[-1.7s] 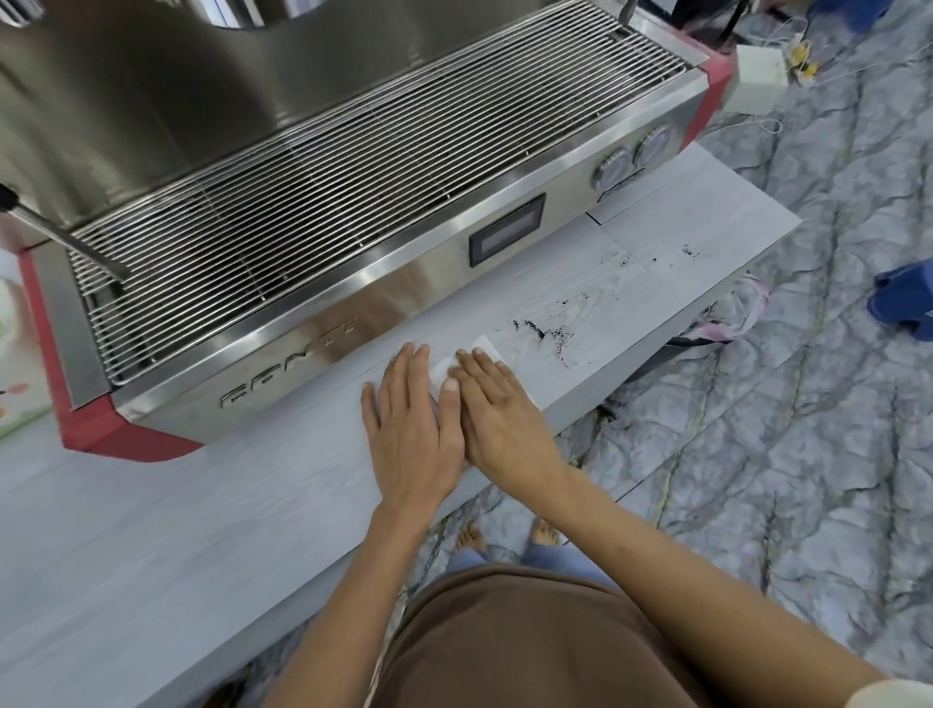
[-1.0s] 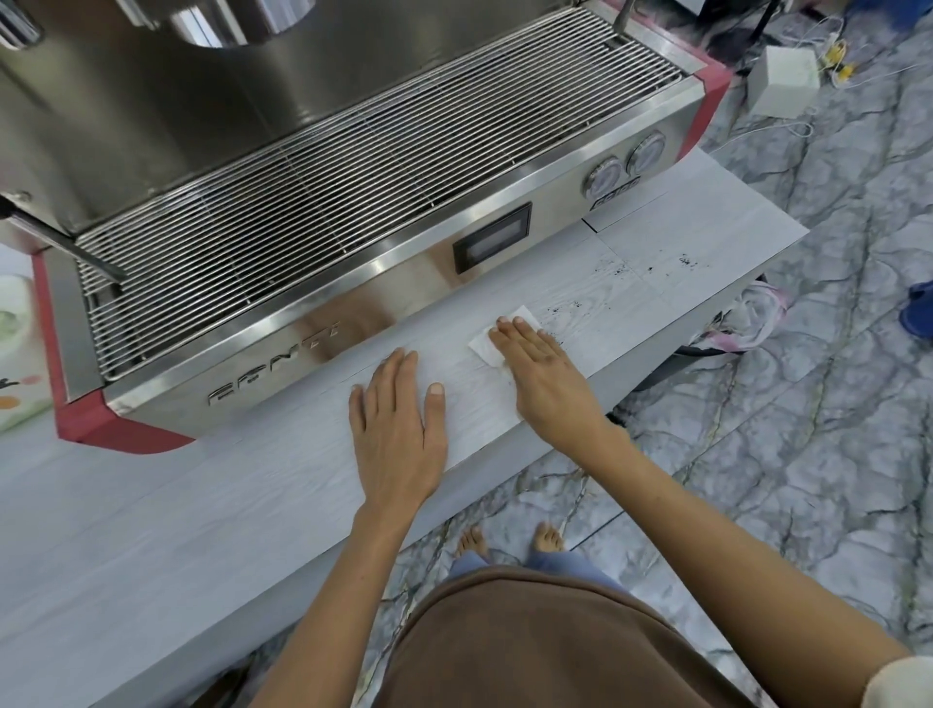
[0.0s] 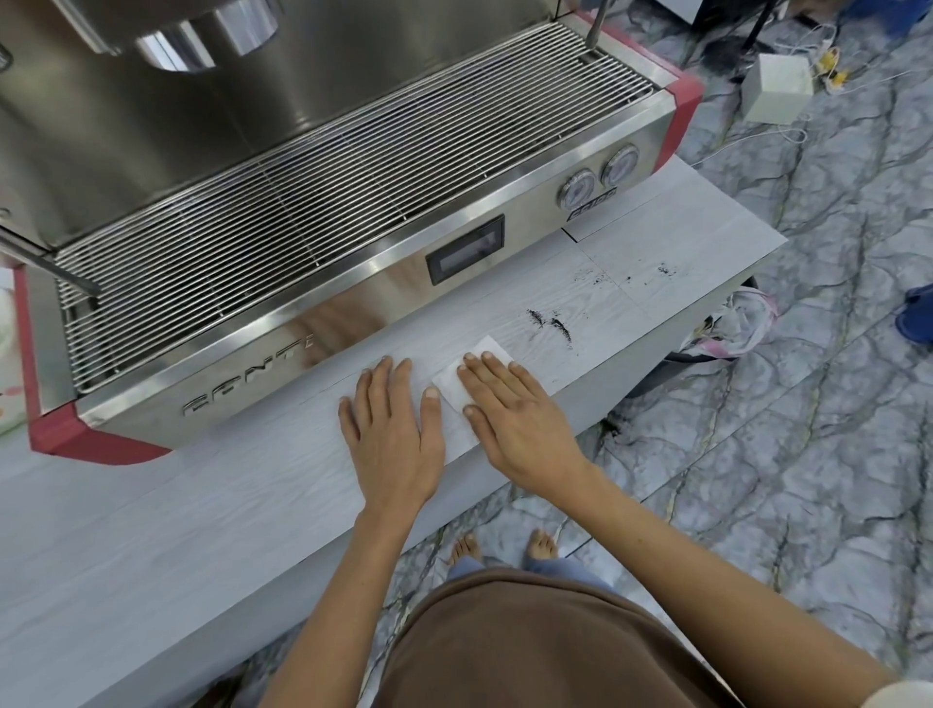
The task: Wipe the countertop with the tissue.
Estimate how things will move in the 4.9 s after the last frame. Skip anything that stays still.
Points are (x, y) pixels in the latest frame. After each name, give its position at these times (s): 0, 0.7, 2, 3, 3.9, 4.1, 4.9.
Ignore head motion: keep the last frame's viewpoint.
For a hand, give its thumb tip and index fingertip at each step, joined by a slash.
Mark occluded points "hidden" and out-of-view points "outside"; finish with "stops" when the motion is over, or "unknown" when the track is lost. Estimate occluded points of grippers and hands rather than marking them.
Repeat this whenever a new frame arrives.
white folded tissue: (472, 372) (526, 333) (504, 313) (569, 286) (572, 299) (591, 287) (545, 320)
left hand: (424, 392)/(402, 361) (473, 364)/(448, 335) (466, 362)/(445, 332) (505, 354)/(479, 320) (511, 342)/(485, 308) (510, 344)/(486, 311) (520, 341)/(499, 316)
right hand: (472, 404)/(469, 367) (528, 358)/(521, 323) (500, 343)/(497, 315) (575, 307)/(563, 292) (570, 325)/(563, 298) (591, 310)/(578, 288) (547, 347)/(544, 322)

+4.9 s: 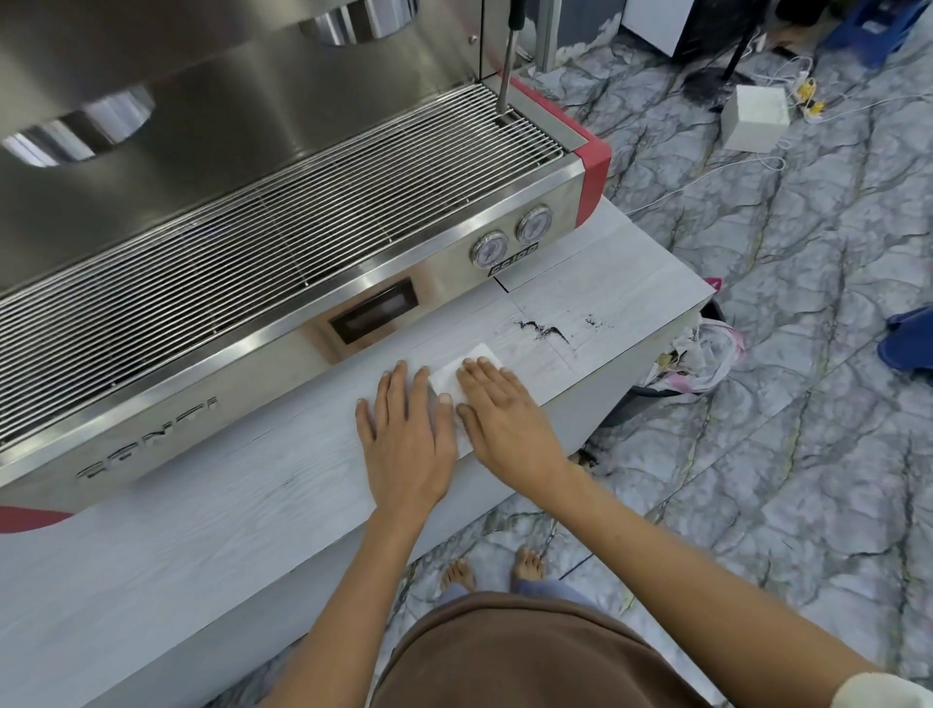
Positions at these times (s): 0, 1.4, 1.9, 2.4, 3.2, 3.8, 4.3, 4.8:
white folded tissue: (466, 375) (498, 373) (506, 375) (527, 338) (579, 299) (510, 352) (522, 314) (561, 297)
left hand: (436, 399)/(422, 369) (446, 371)/(436, 346) (443, 375)/(437, 348) (448, 374)/(441, 350) (478, 358)/(466, 334) (469, 351)/(458, 328) (494, 353)/(471, 326) (494, 355)/(474, 327)
right hand: (465, 404)/(468, 376) (507, 400)/(493, 373) (481, 402)/(481, 367) (518, 366)/(516, 331) (584, 314)/(569, 294) (493, 385)/(484, 355) (512, 337)/(515, 307) (553, 314)/(557, 285)

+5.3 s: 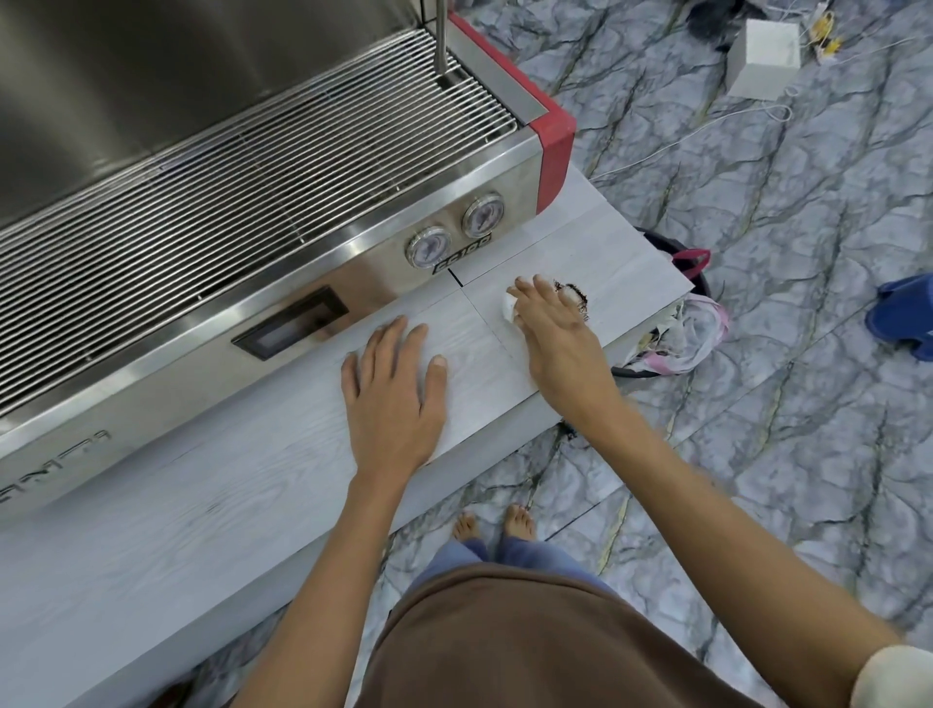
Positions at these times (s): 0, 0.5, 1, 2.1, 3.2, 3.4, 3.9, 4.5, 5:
white folded tissue: (525, 305) (469, 359) (508, 329) (576, 279) (513, 327) (507, 324) (527, 289) (567, 277) (523, 325)
left hand: (432, 361)/(420, 331) (422, 360)/(419, 326) (430, 362)/(417, 329) (438, 355)/(424, 326) (453, 334)/(436, 309) (450, 333)/(437, 308) (456, 339)/(440, 313) (461, 338)/(445, 312) (471, 338)/(451, 311)
right hand: (533, 320)/(519, 294) (460, 387)/(453, 355) (505, 352)/(502, 316) (575, 297)/(564, 279) (509, 356)/(505, 327) (497, 358)/(494, 324) (527, 313)/(526, 283) (582, 299)/(566, 270) (526, 357)/(520, 320)

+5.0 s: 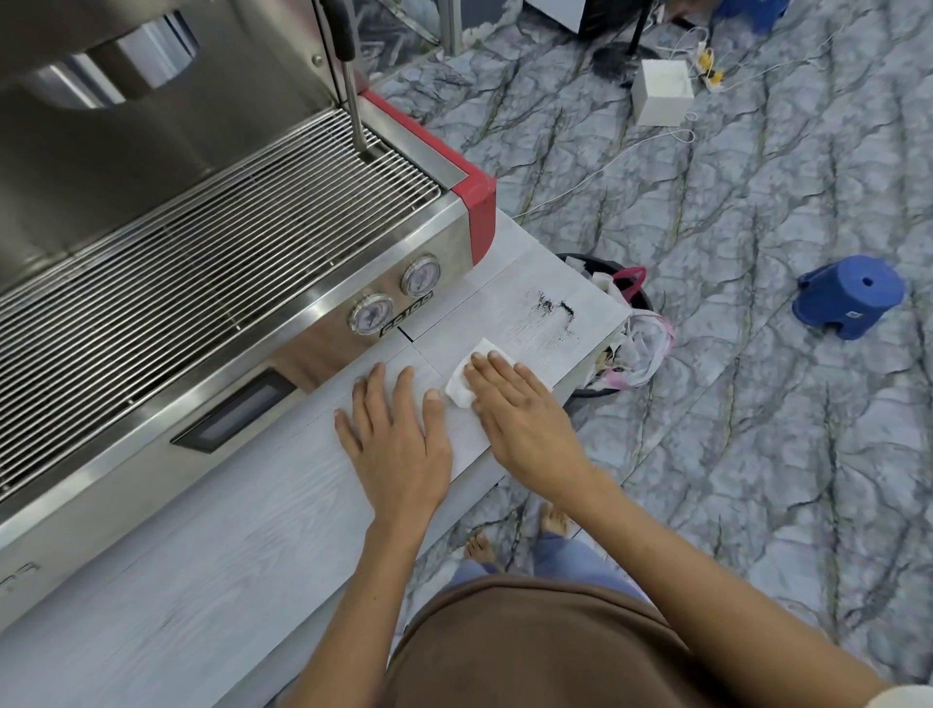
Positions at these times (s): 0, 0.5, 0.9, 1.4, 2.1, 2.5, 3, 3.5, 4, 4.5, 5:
white folded tissue: (477, 372) (535, 316) (551, 299) (507, 337) (558, 279) (586, 252) (510, 319) (562, 267) (526, 337) (571, 293) (577, 282)
left hand: (426, 395)/(404, 368) (480, 375)/(448, 342) (501, 359)/(465, 322) (486, 364)/(464, 322) (521, 333)/(483, 306) (518, 332)/(483, 302) (487, 346)/(466, 311) (499, 340)/(470, 310) (501, 335)/(472, 308) (509, 339)/(475, 311) (513, 332)/(483, 304)
right hand: (484, 403)/(474, 368) (538, 338)/(529, 310) (567, 314)/(551, 295) (521, 362)/(506, 342) (579, 299)/(561, 279) (602, 272)/(584, 250) (515, 351)/(498, 328) (583, 280)/(562, 255) (547, 363)/(526, 332) (581, 315)/(569, 291) (590, 298)/(583, 278)

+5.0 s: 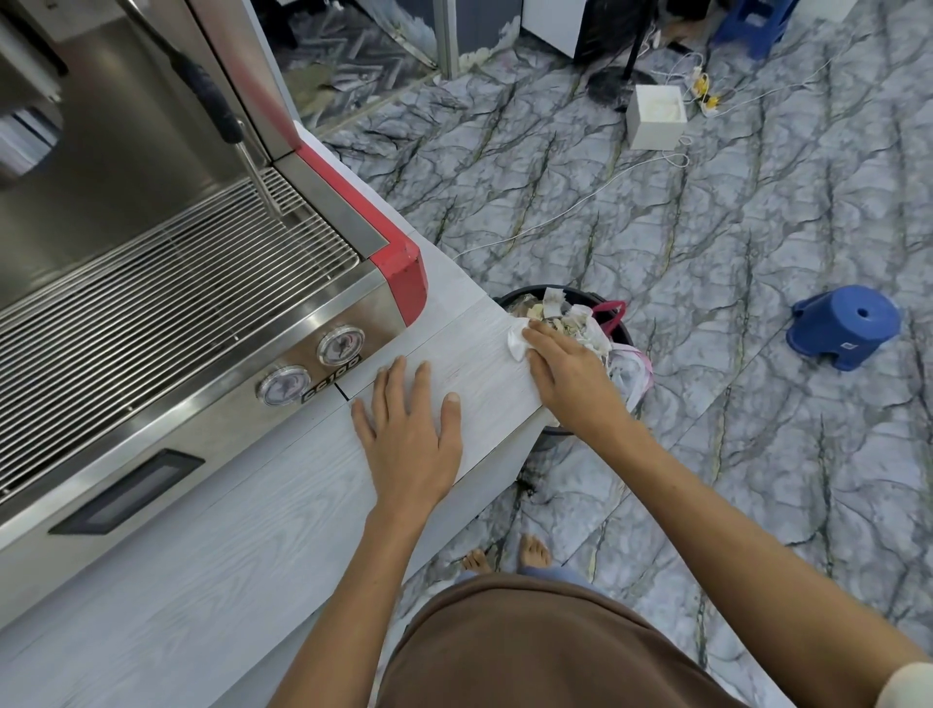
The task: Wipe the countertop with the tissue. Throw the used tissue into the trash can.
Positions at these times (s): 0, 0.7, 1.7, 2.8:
white folded tissue: (522, 339) (581, 317) (656, 271) (577, 338)
left hand: (445, 397)/(422, 362) (530, 358)/(513, 321) (623, 293)/(602, 281) (568, 347)/(553, 337)
right hand: (534, 356)/(529, 334) (588, 337)/(584, 319) (670, 276)/(663, 272) (584, 347)/(582, 336)

